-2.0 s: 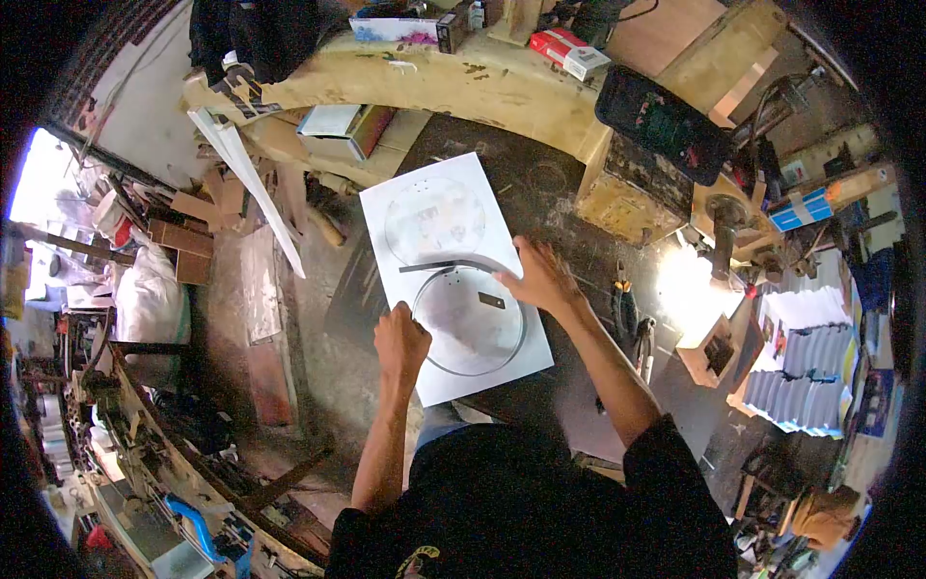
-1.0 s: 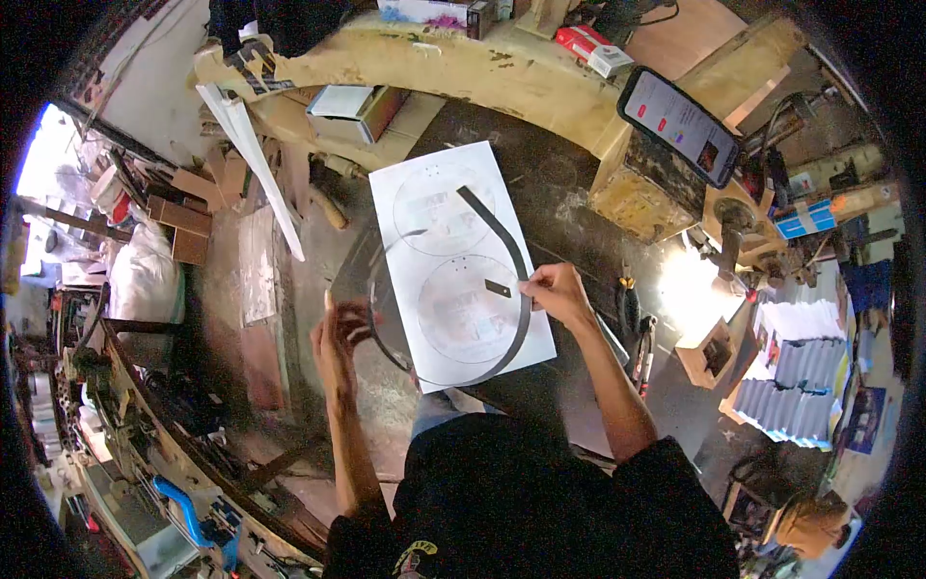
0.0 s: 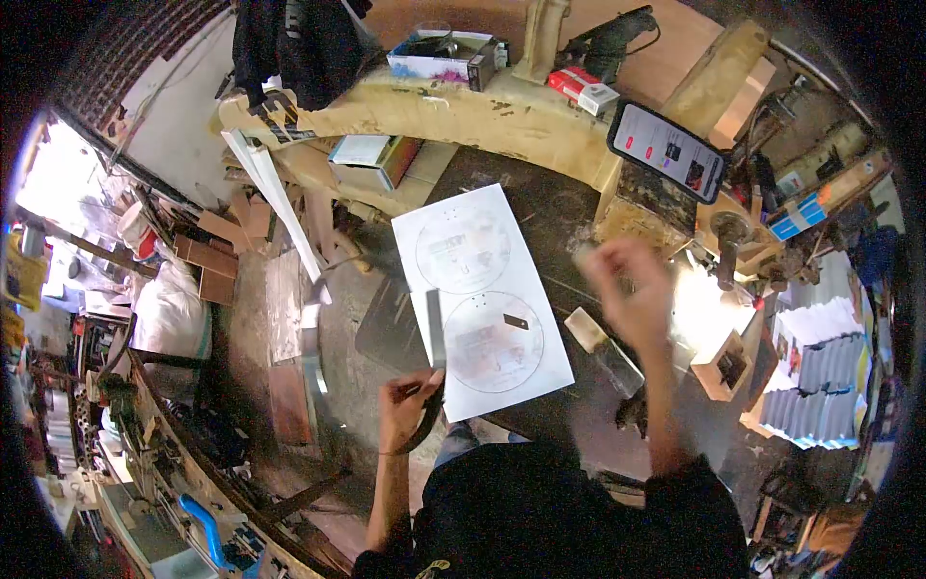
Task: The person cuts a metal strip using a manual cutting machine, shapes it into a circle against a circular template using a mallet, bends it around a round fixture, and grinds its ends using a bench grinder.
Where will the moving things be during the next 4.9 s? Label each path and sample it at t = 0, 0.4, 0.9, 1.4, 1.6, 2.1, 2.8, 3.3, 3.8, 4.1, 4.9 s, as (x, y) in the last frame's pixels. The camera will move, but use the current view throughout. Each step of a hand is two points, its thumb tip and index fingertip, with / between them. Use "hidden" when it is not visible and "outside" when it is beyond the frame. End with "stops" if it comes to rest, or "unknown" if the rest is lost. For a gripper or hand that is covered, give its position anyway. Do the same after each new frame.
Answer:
curved steel strip: (324, 405) (300, 476) (285, 456) (229, 438) (219, 443) (191, 441) (156, 395) (116, 334) (104, 327) (85, 397) (127, 428)
left hand: (438, 377)/(439, 382) (432, 419)/(431, 412) (405, 419)/(406, 417) (336, 434)/(338, 428) (315, 438)/(317, 431) (282, 440)/(286, 435) (218, 379)/(225, 381) (140, 320)/(145, 323) (122, 347)/(124, 346) (106, 411)/(109, 415) (127, 442)/(131, 440)
right hand: (585, 271)/(597, 263) (626, 194)/(661, 174) (634, 188)/(666, 177) (627, 191)/(653, 169) (629, 192)/(649, 162) (626, 188)/(648, 147) (312, 262)/(317, 257) (111, 280)/(104, 261) (89, 291)/(84, 295) (69, 366)/(65, 368) (119, 353)/(121, 352)

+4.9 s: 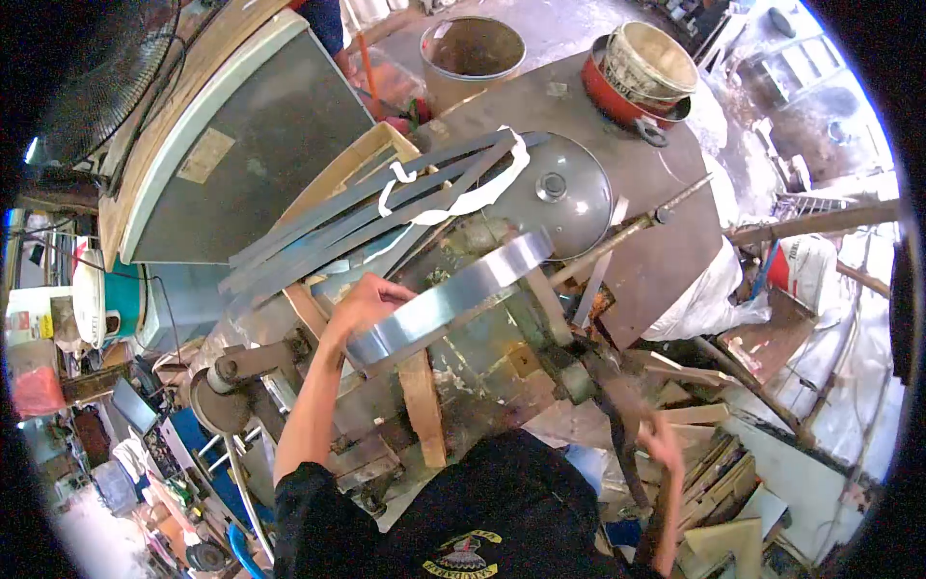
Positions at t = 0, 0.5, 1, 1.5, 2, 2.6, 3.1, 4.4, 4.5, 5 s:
curved steel strip: (451, 300) (485, 248) (487, 220) (525, 224) (540, 306) (548, 314) (549, 318) (531, 296) (530, 294) (510, 275)
long rusty cutting machine lever: (619, 427) (634, 421) (636, 420) (640, 419) (634, 423) (633, 432) (629, 436) (628, 442) (628, 441) (622, 453)
left hand: (406, 304)/(412, 303) (395, 279)/(391, 268) (409, 284)/(407, 279) (456, 259)/(453, 259) (475, 278)/(474, 272) (474, 278)/(478, 274) (478, 277)/(479, 277) (474, 279)/(478, 277) (475, 279)/(479, 277) (469, 276)/(470, 273)
right hand: (631, 423)/(636, 404) (669, 500)/(690, 531) unknown

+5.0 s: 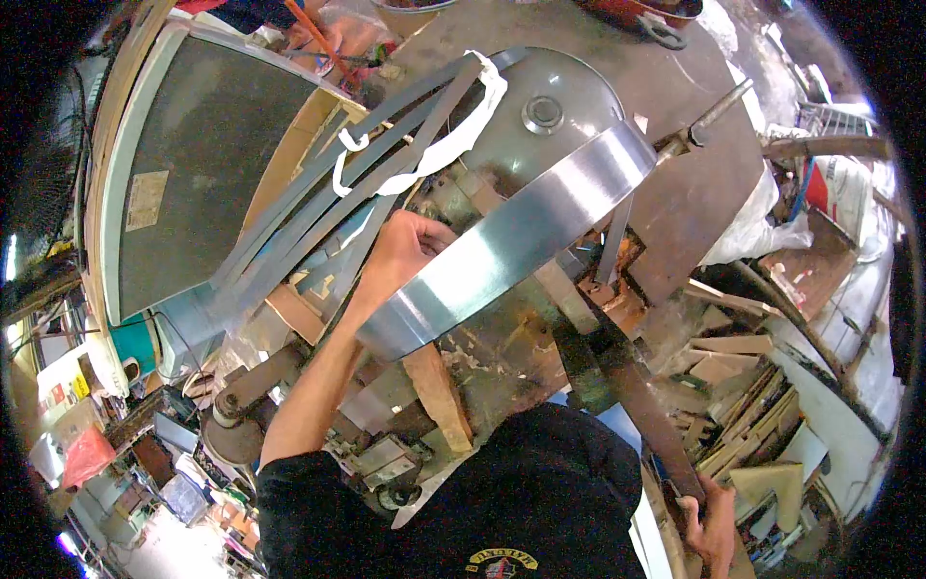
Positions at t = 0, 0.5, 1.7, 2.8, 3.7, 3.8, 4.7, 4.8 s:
curved steel strip: (506, 243) (472, 259) outside outside (264, 550) (265, 548) (269, 546) (269, 557)
long rusty cutting machine lever: (658, 434) (639, 417) hidden hidden hidden hidden hidden hidden
left hand: (455, 255)/(456, 248) (456, 263)/(456, 257) outside outside (305, 572)/(301, 566) outside/(310, 578) stops
right hand: (677, 503)/(702, 476) (652, 453)/(665, 428) outside outside (280, 553)/(279, 552) (281, 551)/(280, 549) (287, 551)/(285, 548) (281, 556)/(279, 554)

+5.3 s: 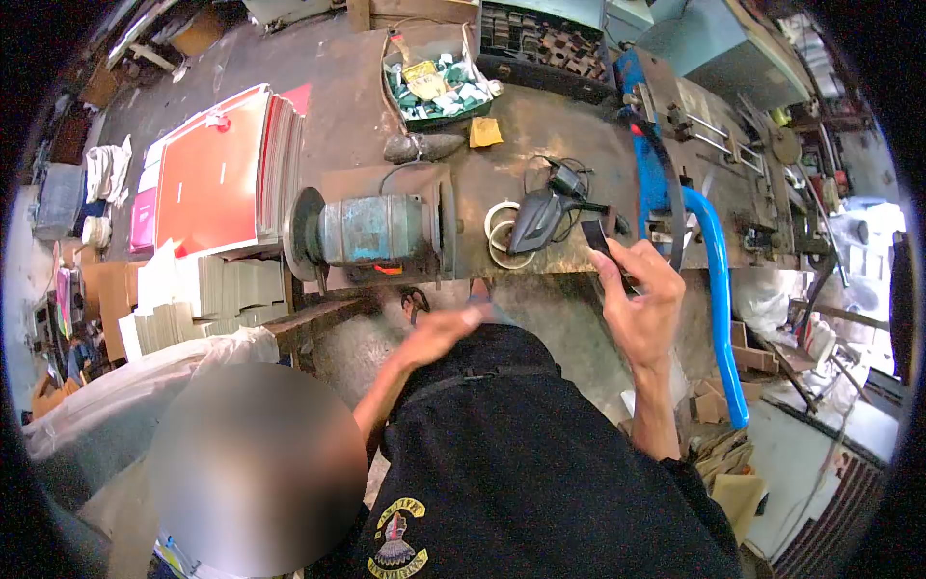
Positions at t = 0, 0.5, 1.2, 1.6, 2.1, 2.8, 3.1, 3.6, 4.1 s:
curved steel strip: (674, 195) (648, 203) (589, 232) (638, 197) (595, 271) (620, 226) (603, 240) (591, 231) (604, 239)
left hand: (462, 317)/(468, 313) (368, 394)/(361, 390) (613, 298)/(606, 287) (538, 293)/(543, 274) (358, 268)/(385, 269) (350, 245)/(379, 271) (350, 245)/(376, 260) (349, 245)/(375, 255) (349, 248)/(381, 264)
right hand: (601, 257)/(608, 242) (634, 280)/(643, 261) (603, 350)/(622, 314) (597, 315)/(613, 286) (744, 296)/(742, 249) (492, 274)/(492, 253) (472, 281)/(469, 262) (461, 281)/(460, 275) (471, 265)/(472, 248)

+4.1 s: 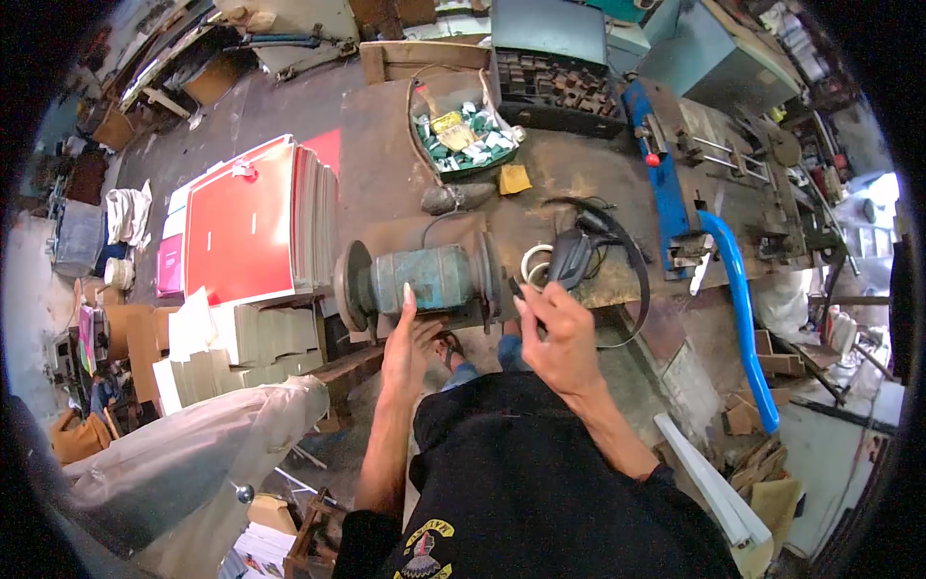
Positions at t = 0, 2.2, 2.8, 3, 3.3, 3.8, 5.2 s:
curved steel strip: (641, 275) (616, 428) (552, 486) (543, 480) (528, 478) (515, 480) (583, 483)
left hand: (405, 298)/(430, 311) (445, 362)/(451, 336) (423, 456)/(432, 447) (429, 449)/(433, 442) (421, 446)/(430, 445) (407, 453)/(419, 457) (451, 342)/(455, 360)
right hand: (526, 309)/(526, 293) (730, 304)/(696, 265) (567, 312)/(564, 300) (546, 317)/(544, 309) (531, 315)/(530, 311) (526, 318)/(524, 314) (711, 275)/(713, 265)

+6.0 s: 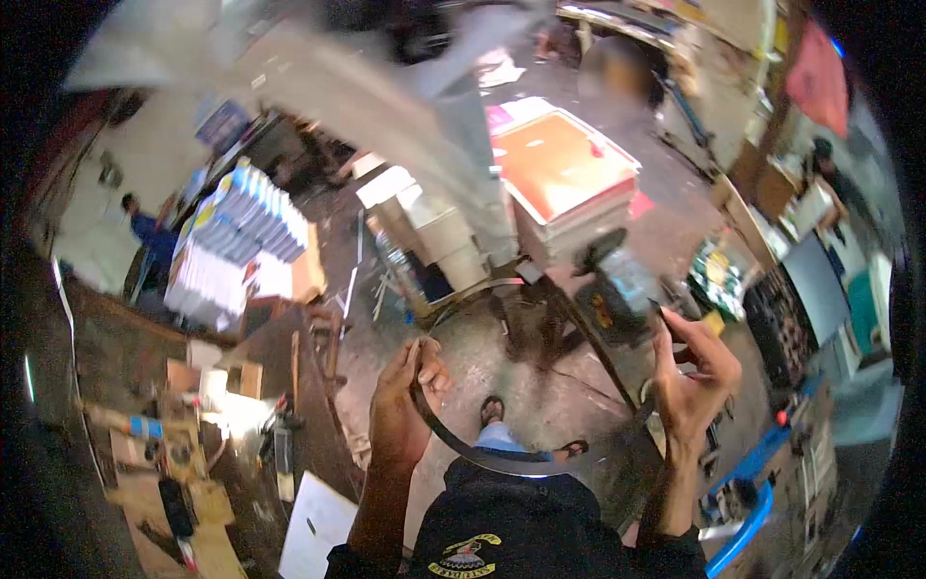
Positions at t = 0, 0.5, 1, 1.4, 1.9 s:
curved steel strip: (499, 463) (257, 466) (200, 418) (209, 421) (201, 436)
left hand: (409, 356)/(428, 342) (216, 443)/(226, 444) (168, 438)/(182, 443) (178, 450)/(185, 450) (199, 503)/(203, 503)
right hand: (661, 328)/(666, 309) (304, 324)/(301, 315) (238, 320)/(233, 312) (202, 321)/(188, 293) (156, 317)/(155, 343)

